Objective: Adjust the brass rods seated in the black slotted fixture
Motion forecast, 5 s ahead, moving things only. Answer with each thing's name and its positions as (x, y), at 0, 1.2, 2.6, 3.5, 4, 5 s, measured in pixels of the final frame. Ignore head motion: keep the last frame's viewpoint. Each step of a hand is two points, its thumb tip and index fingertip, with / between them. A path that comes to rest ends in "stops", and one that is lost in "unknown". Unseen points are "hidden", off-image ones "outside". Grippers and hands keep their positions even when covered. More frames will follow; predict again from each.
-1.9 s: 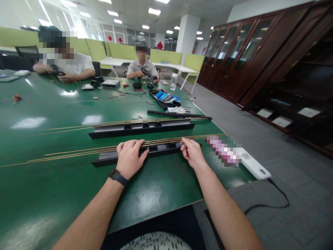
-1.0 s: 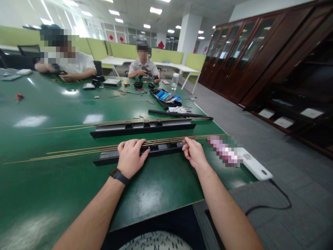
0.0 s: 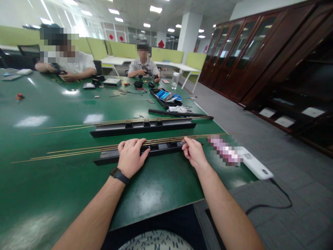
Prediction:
long thin brass rod: (131, 146) (139, 145) (141, 144) (145, 143) (146, 143) (149, 143)

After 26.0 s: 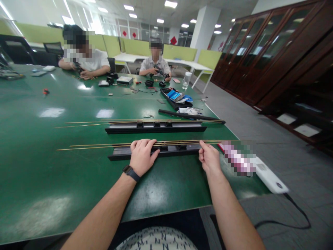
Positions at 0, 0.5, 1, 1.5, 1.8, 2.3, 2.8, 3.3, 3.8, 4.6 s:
right hand: (200, 139)/(203, 147) (199, 140)/(202, 147) (193, 141)/(195, 148) (196, 141)/(196, 145) (193, 141)/(193, 146) (195, 141)/(194, 145) (193, 141)/(191, 146) (194, 142)/(193, 145) stops

